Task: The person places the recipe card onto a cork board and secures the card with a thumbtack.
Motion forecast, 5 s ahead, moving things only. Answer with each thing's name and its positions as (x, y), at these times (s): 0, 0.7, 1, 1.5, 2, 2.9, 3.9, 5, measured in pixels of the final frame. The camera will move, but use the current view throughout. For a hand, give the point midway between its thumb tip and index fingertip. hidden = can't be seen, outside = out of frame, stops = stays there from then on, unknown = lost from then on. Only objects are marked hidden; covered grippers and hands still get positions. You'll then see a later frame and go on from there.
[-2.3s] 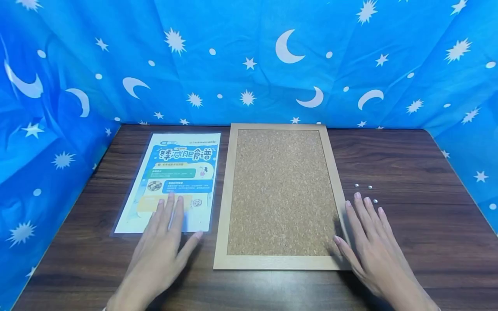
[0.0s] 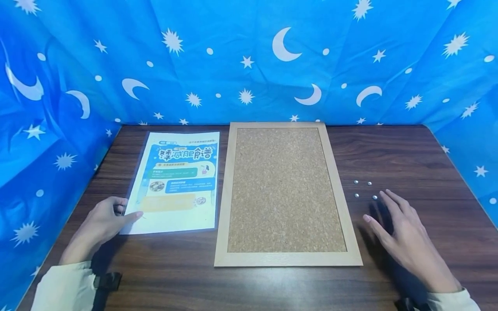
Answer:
laminated recipe card: (177, 180) (170, 174) (167, 168) (192, 161) (241, 173) (274, 180) (284, 186) (284, 187)
silver thumbtack: (374, 197) (374, 197) (374, 197) (374, 198) (372, 197) (362, 190) (333, 181) (285, 169)
left hand: (125, 207) (113, 195) (110, 195) (129, 189) (178, 193) (218, 201) (232, 211) (229, 206)
right hand: (359, 201) (363, 195) (360, 195) (362, 197) (360, 197) (350, 189) (322, 183) (274, 171)

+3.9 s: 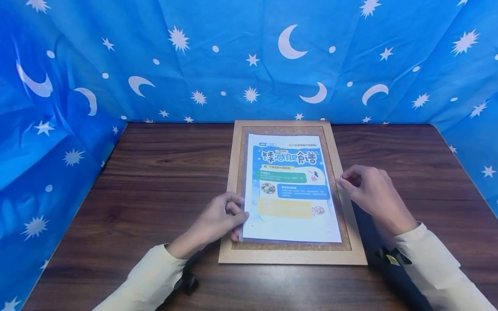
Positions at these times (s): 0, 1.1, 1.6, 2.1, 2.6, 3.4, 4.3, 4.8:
silver thumbtack: (338, 180) (290, 167) (267, 157) (257, 145) stops
left hand: (237, 208) (233, 204) (242, 202) (247, 210) unknown
right hand: (327, 182) (278, 169) (257, 158) (247, 146) (245, 144) stops

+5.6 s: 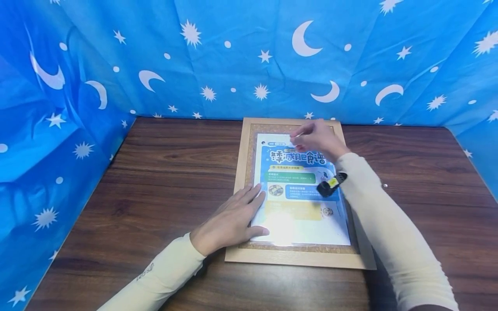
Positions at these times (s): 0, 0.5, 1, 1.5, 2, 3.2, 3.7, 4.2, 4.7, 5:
silver thumbtack: (385, 186) (385, 186) (384, 184) (385, 183) (368, 159) (331, 148) (325, 144) stops
right hand: (280, 139) (342, 157) (369, 183) (374, 182) (355, 161) (321, 150) (314, 146) (312, 141) stops

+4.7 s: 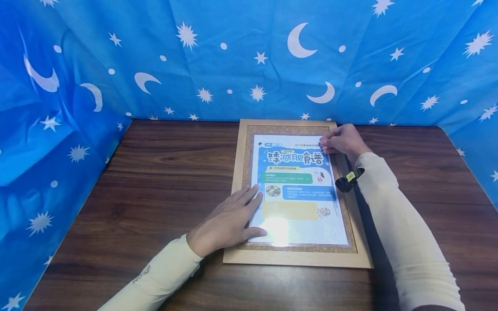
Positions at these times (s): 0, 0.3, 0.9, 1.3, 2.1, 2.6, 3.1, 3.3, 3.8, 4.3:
right hand: (310, 140) (308, 141) (308, 142) (309, 141) (310, 142) (310, 142) (309, 143) (310, 141) (323, 151) (349, 177)

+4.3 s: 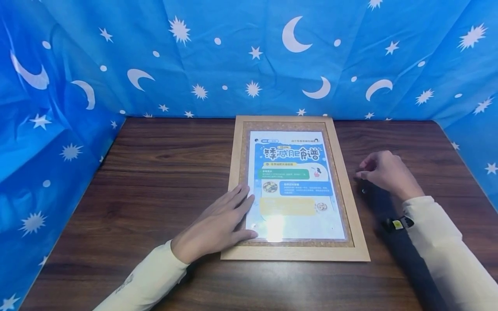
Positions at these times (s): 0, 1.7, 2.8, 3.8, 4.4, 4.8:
silver thumbtack: (361, 177) (276, 205) hidden (254, 226) stops
right hand: (345, 172) (265, 205) unknown

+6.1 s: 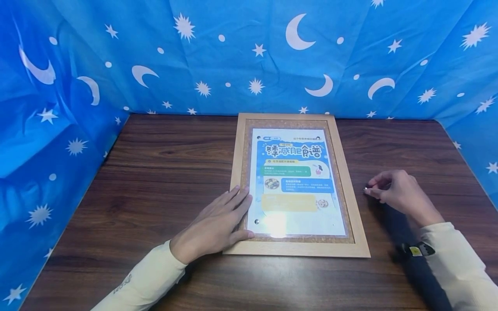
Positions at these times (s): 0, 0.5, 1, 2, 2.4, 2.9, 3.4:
silver thumbtack: (366, 188) (364, 189) (364, 182) (342, 203) (340, 211) (336, 217) hidden
right hand: (355, 189) (353, 189) (352, 184) (330, 204) (327, 213) (324, 218) unknown

